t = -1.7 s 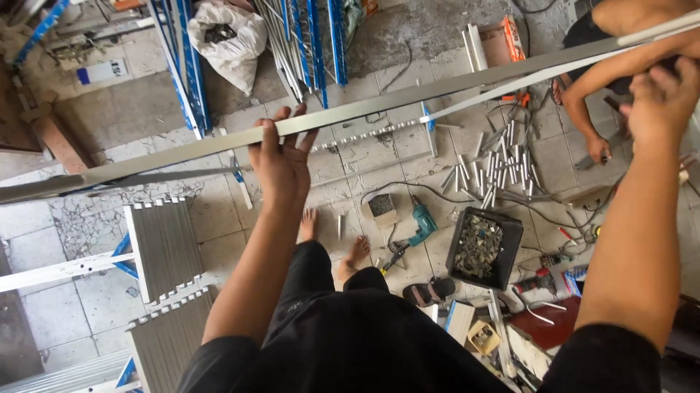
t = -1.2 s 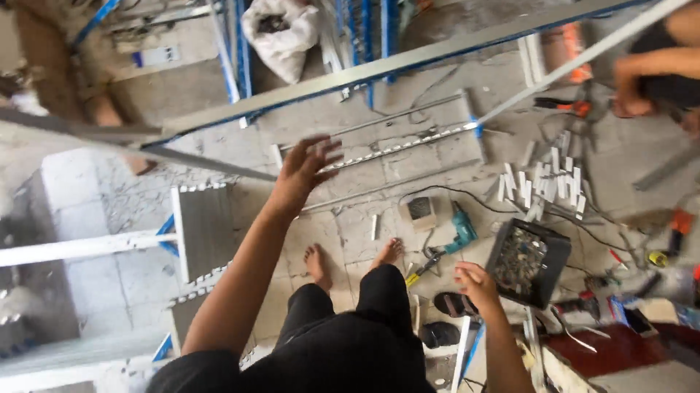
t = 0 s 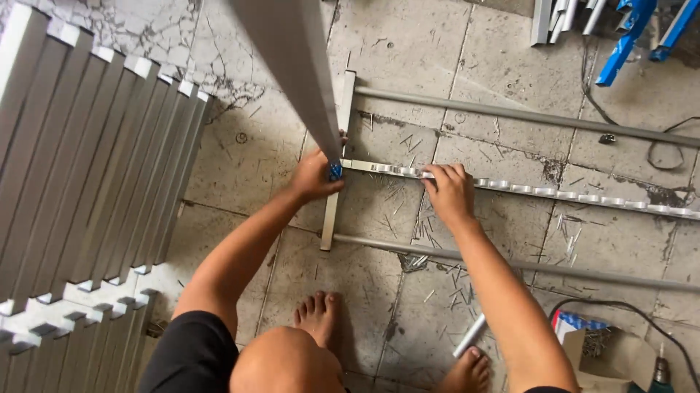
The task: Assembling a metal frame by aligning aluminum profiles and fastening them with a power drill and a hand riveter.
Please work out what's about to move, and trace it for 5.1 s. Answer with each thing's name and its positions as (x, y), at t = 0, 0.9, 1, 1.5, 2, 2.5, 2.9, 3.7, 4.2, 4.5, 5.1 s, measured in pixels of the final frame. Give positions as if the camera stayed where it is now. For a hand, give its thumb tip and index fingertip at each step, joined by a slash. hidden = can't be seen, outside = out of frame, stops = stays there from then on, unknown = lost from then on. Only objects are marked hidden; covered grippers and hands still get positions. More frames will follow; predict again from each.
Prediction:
aluminum rack frame with blue brackets: (514, 189) (489, 178) (490, 176) (505, 173) (498, 172) (501, 172) (507, 176) (490, 167) (494, 164) (495, 165) (497, 160)
left hand: (342, 187)/(346, 149) (343, 172)/(336, 145) (345, 170)/(337, 141) (351, 168)/(346, 143) (346, 169)/(345, 137) (345, 170)/(345, 136) (345, 168)/(345, 134) (337, 154)/(337, 124) (336, 156)/(340, 121) (333, 153)/(340, 118) (337, 145)/(336, 112)
right hand: (423, 183)/(424, 170) (371, 238)/(372, 231) (371, 236)/(371, 228) (416, 112)/(420, 113) (421, 95)/(421, 84) (421, 95)/(421, 86) (411, 94)/(415, 84) (395, 93)/(398, 87) (391, 99)/(395, 94) (392, 96)/(394, 93) (396, 93)/(392, 87)

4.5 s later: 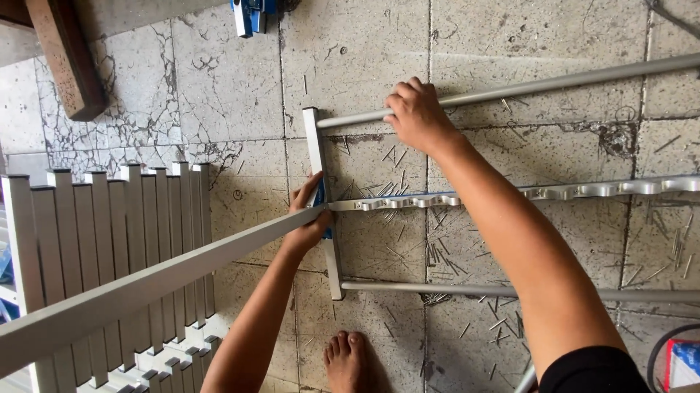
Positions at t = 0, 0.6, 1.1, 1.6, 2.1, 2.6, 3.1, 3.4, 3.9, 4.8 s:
aluminum rack frame with blue brackets: (530, 193) (529, 191) (520, 185) (519, 189) (520, 188) (524, 197) (535, 197) (535, 193) (537, 189) (576, 200)
left hand: (325, 213)/(322, 172) (322, 207)/(311, 172) (323, 212)/(313, 174) (324, 213)/(314, 178) (322, 213)/(314, 175) (329, 213)/(318, 173) (316, 223)/(319, 179) (320, 221)/(325, 178) (331, 201)/(330, 172) (345, 190)/(331, 159)
right hand: (386, 110)/(388, 105) (385, 110)/(379, 104) (381, 108)/(379, 102) (384, 110)/(380, 102) (387, 112)/(383, 105) (383, 116)/(383, 110) (376, 115)/(387, 117) (374, 111)/(383, 111) (401, 187)/(402, 155) (419, 190)/(420, 184)

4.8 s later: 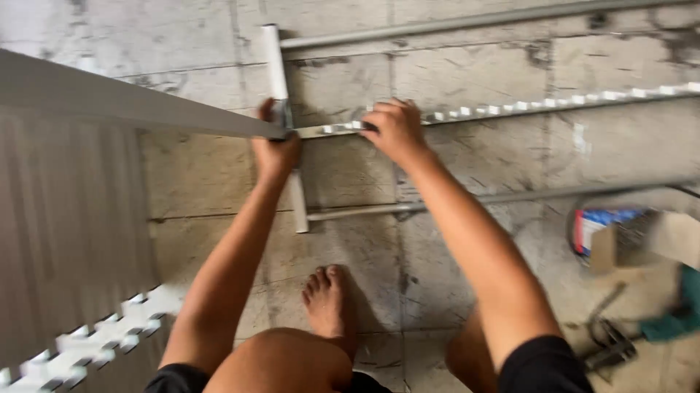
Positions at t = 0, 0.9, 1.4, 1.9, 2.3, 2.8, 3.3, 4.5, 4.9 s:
aluminum rack frame with blue brackets: (492, 110) (474, 100) (487, 114) (450, 137) (422, 129) (409, 118) (398, 128) (383, 125) (377, 125)
teal power drill: (682, 310) outside outside outside (679, 191) (193, 187) (186, 170) (169, 181) (171, 188)
left hand: (291, 135)/(273, 100) (312, 120)/(239, 145) (296, 133)/(220, 141) (306, 139)/(230, 145) (308, 128)/(242, 137) (301, 141)/(229, 142) (291, 136)/(226, 148) stops
right hand: (364, 127)/(364, 120) outside unknown

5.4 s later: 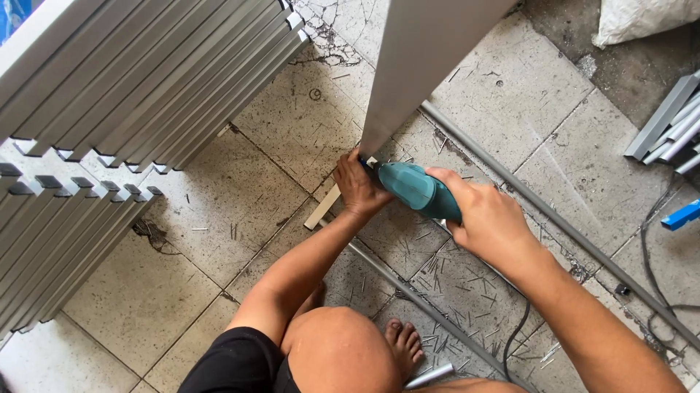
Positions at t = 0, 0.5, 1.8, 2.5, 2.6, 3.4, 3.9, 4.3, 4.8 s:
aluminum rack frame with blue brackets: (465, 240) (469, 243) (480, 255) (505, 270) (492, 243) (455, 217) (459, 219) (452, 210) (457, 213)
teal power drill: (417, 190) (419, 194) (428, 182) (505, 268) (480, 265) (380, 250) (366, 256) (362, 251) (362, 247)
left hand: (393, 181)/(361, 145) (393, 180)/(363, 147) (411, 187)/(370, 147) (399, 211)/(368, 152) (377, 228)/(338, 182) (368, 237)/(346, 216) stops
right hand: (453, 219)/(435, 174) (454, 227)/(442, 182) (452, 210)/(447, 163) (529, 314)/(545, 257) (508, 313)/(512, 250) (420, 279)/(393, 236) (414, 284)/(374, 233) (410, 277)/(368, 227) (405, 270)/(368, 229)

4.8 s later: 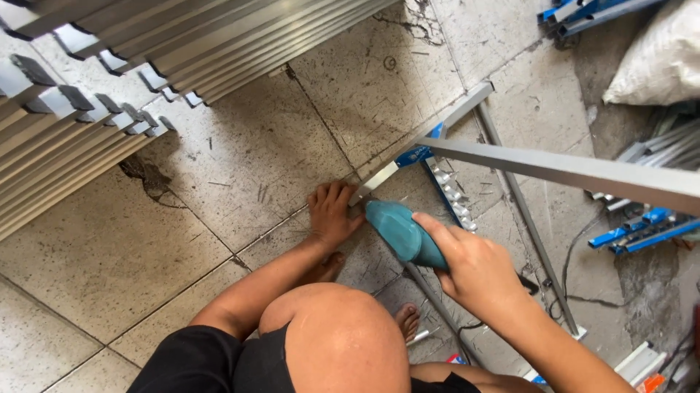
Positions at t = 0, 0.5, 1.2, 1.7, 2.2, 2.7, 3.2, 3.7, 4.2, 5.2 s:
aluminum rack frame with blue brackets: (465, 218) (468, 226) (474, 264) (479, 265) (481, 274) (480, 269) (472, 268) (461, 274) (446, 274) (453, 296)
teal power drill: (402, 231) (487, 253) (569, 123) (573, 115) (582, 100) (579, 99) (622, 118) outside outside outside
left hand: (365, 214)/(354, 188) (380, 220)/(356, 183) (453, 185)/(435, 124) (453, 183)/(433, 140) (451, 187)/(434, 142) (450, 186)/(432, 142) (446, 186)/(431, 139) (457, 190)/(439, 137) (425, 189)/(422, 135) outside
right hand: (441, 266)/(419, 217) (519, 301)/(508, 235) (575, 163)/(607, 122) (578, 154)/(608, 113) (596, 144)/(624, 97) (588, 142)/(619, 93) (615, 167)/(662, 122) outside outside outside

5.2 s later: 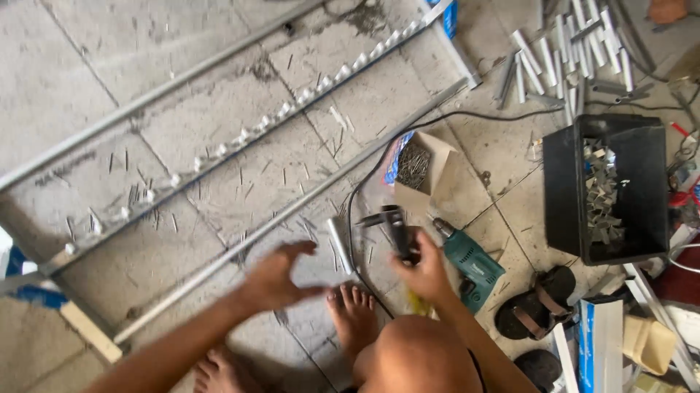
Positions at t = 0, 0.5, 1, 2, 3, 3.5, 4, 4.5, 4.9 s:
aluminum rack frame with blue brackets: (252, 133) (252, 133) (252, 133) (252, 133) (252, 133) (238, 127) (260, 113) (237, 121) (240, 121)
hand riveter with yellow grips: (405, 249) (255, 280) (261, 281) outside (87, 304) (76, 283) (39, 293) (63, 276) (53, 288)
small silver rivet: hidden hidden hidden outside (52, 286) outside outside outside hidden
left hand: (321, 294)/(310, 242) (285, 284)/(270, 265) (284, 287)/(269, 277) (112, 384)/(68, 377) (56, 334)/(39, 324) (71, 284)/outside (99, 269)/(81, 258) (8, 293)/outside (25, 288)/outside
right hand: (389, 264)/(400, 248) (400, 173)/(397, 164) (391, 161)/(394, 149) outside (147, 328)/(146, 322) (88, 285)/(104, 295) (11, 303)/(86, 297) (49, 272)/(103, 275) (35, 311)/(104, 284)

